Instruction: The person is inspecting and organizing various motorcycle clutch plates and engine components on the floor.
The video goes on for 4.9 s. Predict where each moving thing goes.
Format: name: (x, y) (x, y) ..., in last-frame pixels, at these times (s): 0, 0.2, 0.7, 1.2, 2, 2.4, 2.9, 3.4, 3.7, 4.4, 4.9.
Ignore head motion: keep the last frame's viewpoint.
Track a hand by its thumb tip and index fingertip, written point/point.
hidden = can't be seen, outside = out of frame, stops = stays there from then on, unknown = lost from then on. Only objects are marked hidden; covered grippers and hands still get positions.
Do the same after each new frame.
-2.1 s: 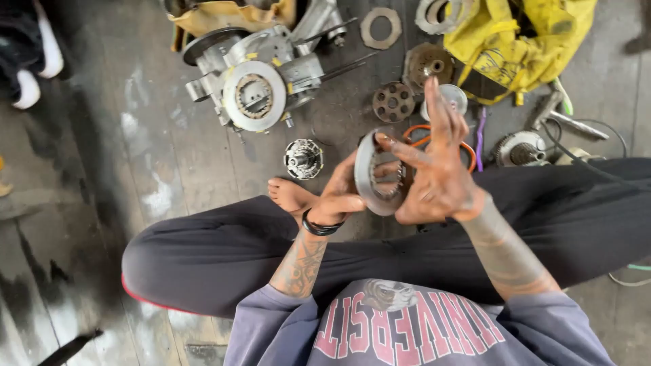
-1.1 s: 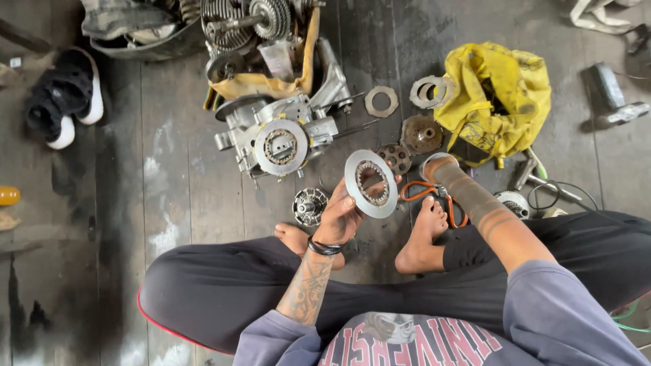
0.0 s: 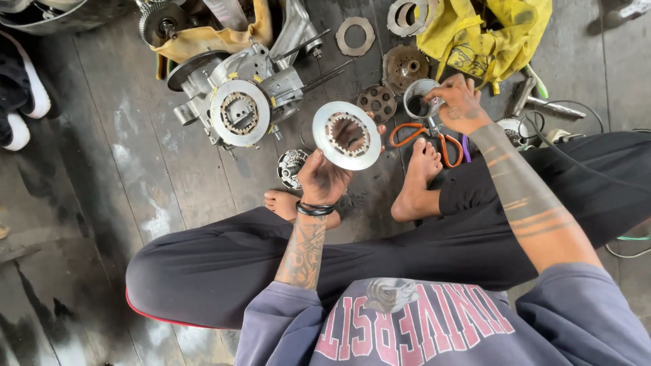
steel clutch plate with inner teeth: (347, 135) (354, 137) (342, 142) (333, 145) (323, 141) (357, 151) (356, 154) (356, 155) (338, 142) (340, 150) (353, 158)
left hand: (318, 152)/(342, 118) (328, 156)/(346, 121) (319, 170)/(335, 125) (304, 179)/(325, 129) (304, 174)/(320, 121) (342, 183)/(356, 133) (337, 183)/(356, 135) (334, 178)/(359, 142) (318, 176)/(329, 124) (313, 180)/(334, 129) (332, 195)/(345, 137)
right hand: (447, 109)/(426, 101) (449, 105)/(432, 96) (399, 190)/(369, 172) (395, 185)/(360, 152) (402, 196)/(365, 158) (374, 201)/(331, 150) (378, 209)/(333, 160) (377, 207)/(334, 159) (380, 228)/(343, 176) (384, 186)/(359, 135) (381, 187)/(341, 134)

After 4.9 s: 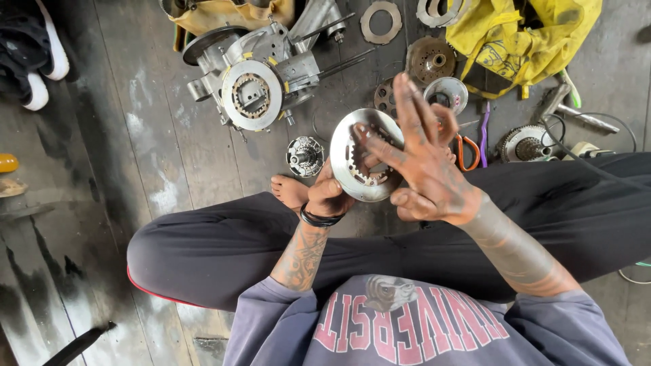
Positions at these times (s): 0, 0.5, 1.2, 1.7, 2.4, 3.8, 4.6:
steel clutch plate with inner teeth: (367, 155) (367, 153) (375, 159) (341, 137) (371, 152) (359, 149) (306, 151)
left hand: (341, 190)/(361, 131) (347, 186)/(364, 136) (354, 192)/(372, 130) (315, 167)/(339, 120) (352, 182)/(371, 141) (332, 183)/(354, 129) (304, 201)/(294, 107)
right hand: (394, 190)/(357, 130) (384, 217)/(341, 157) (400, 178)/(374, 115) (399, 187)/(370, 132) (384, 211)/(349, 148) (390, 192)/(357, 136) (433, 153)/(419, 110)

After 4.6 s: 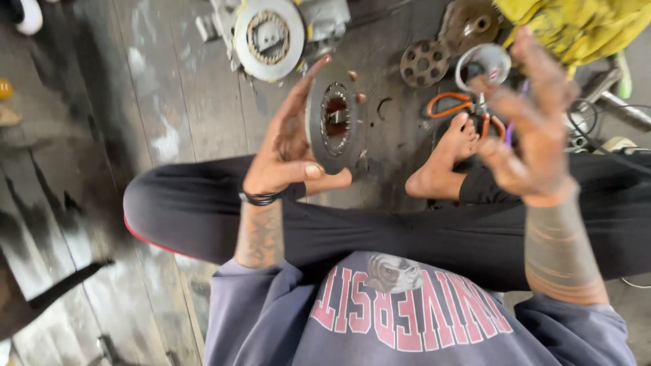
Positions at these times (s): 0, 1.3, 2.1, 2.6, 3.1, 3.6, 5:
steel clutch plate with inner teeth: (333, 117) (313, 112) (316, 110) (315, 110) (314, 110) (313, 112) (311, 118)
left hand: (323, 173)/(325, 64) (318, 134)/(309, 89) (322, 132)/(312, 92) (324, 127)/(305, 96) (327, 122)/(300, 97) (325, 125)/(302, 96) (293, 78)/outside
right hand: (477, 136)/(466, 83) (407, 110)/(404, 74) (416, 106)/(413, 68) (419, 108)/(418, 70) (419, 107)/(415, 71) (420, 107)/(417, 71) (430, 111)/(429, 77)

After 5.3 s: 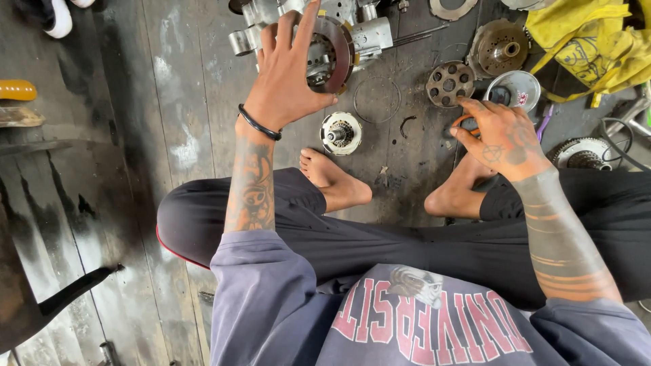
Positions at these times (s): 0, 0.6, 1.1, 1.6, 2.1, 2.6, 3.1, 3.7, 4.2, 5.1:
steel clutch plate with inner teeth: (314, 55) (312, 53) (215, 43) (221, 47) (227, 43) (308, 44) (327, 50) (322, 64) stops
segmented clutch friction plate: hidden (326, 54) (316, 58) (321, 62) (315, 50) (400, 28) (498, 54) (437, 139) (395, 133) (406, 131)
left hand: (329, 99)/(316, 6) (331, 100)/(311, 4) (260, 83)/outside (263, 85)/outside (268, 84)/outside (337, 87)/outside (350, 86)/outside (401, 134)/(442, 116) (365, 138)/(415, 106) (374, 127)/(422, 104)
right hand: (460, 133)/(461, 99) (461, 129)/(465, 97) (321, 104)/outside (328, 99)/(280, 0) (329, 97)/outside (391, 88)/outside (473, 109)/outside (434, 192)/(491, 88) (516, 100)/(508, 93) (479, 111)/(484, 107)

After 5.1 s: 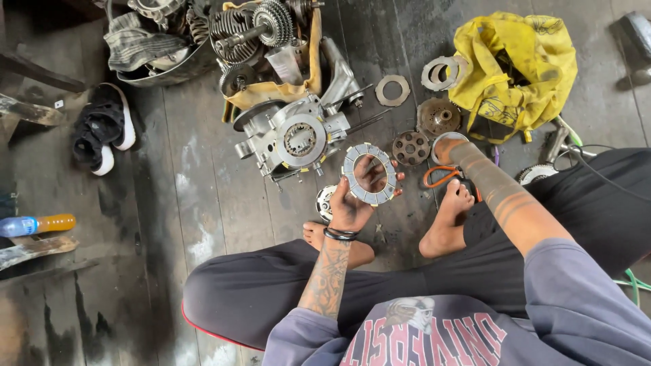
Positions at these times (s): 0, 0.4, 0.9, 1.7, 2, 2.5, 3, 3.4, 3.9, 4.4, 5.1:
segmented clutch friction plate: (369, 174) (370, 171) (366, 172) (367, 176) (359, 173) (365, 175) (368, 174) (360, 176) (355, 176) (392, 185) (384, 182)
left hand: (340, 172)/(373, 151) (341, 174)/(374, 149) (335, 175)/(370, 150) (330, 179)/(376, 150) (328, 184)/(365, 147) (347, 192)/(354, 158) (351, 198)/(357, 151) (340, 205)/(346, 157) (324, 200)/(349, 152) (380, 210)/(385, 171) (370, 206)/(375, 172)
right hand: (437, 158)/(441, 155) (438, 162)/(444, 161) (428, 153)/(434, 150) (452, 161)/(445, 153) (459, 157)/(450, 153) (462, 151)/(447, 147) (421, 202)/(408, 194) (408, 211)/(384, 185) (412, 214)/(384, 184) (403, 214)/(374, 171) (409, 234)/(375, 191)

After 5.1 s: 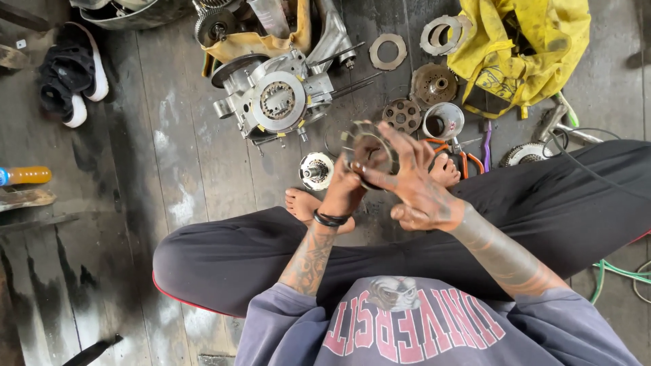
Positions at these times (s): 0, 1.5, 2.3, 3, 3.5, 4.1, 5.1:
segmented clutch friction plate: (370, 155) (379, 161) (336, 152) (328, 154) (329, 150) (323, 155) (330, 158)
left hand: (353, 180)/(363, 143) (363, 193)/(368, 139) (363, 198)/(308, 120) (324, 198)/(321, 130) (303, 179)/(323, 115) (289, 165)/(319, 125) (291, 176)/(338, 127)
right hand: (388, 215)/(356, 167) (391, 220)/(357, 167) (396, 226)/(361, 171) (393, 210)/(360, 158) (436, 128)/(438, 127) (437, 135)/(444, 128) (444, 129)/(439, 129)

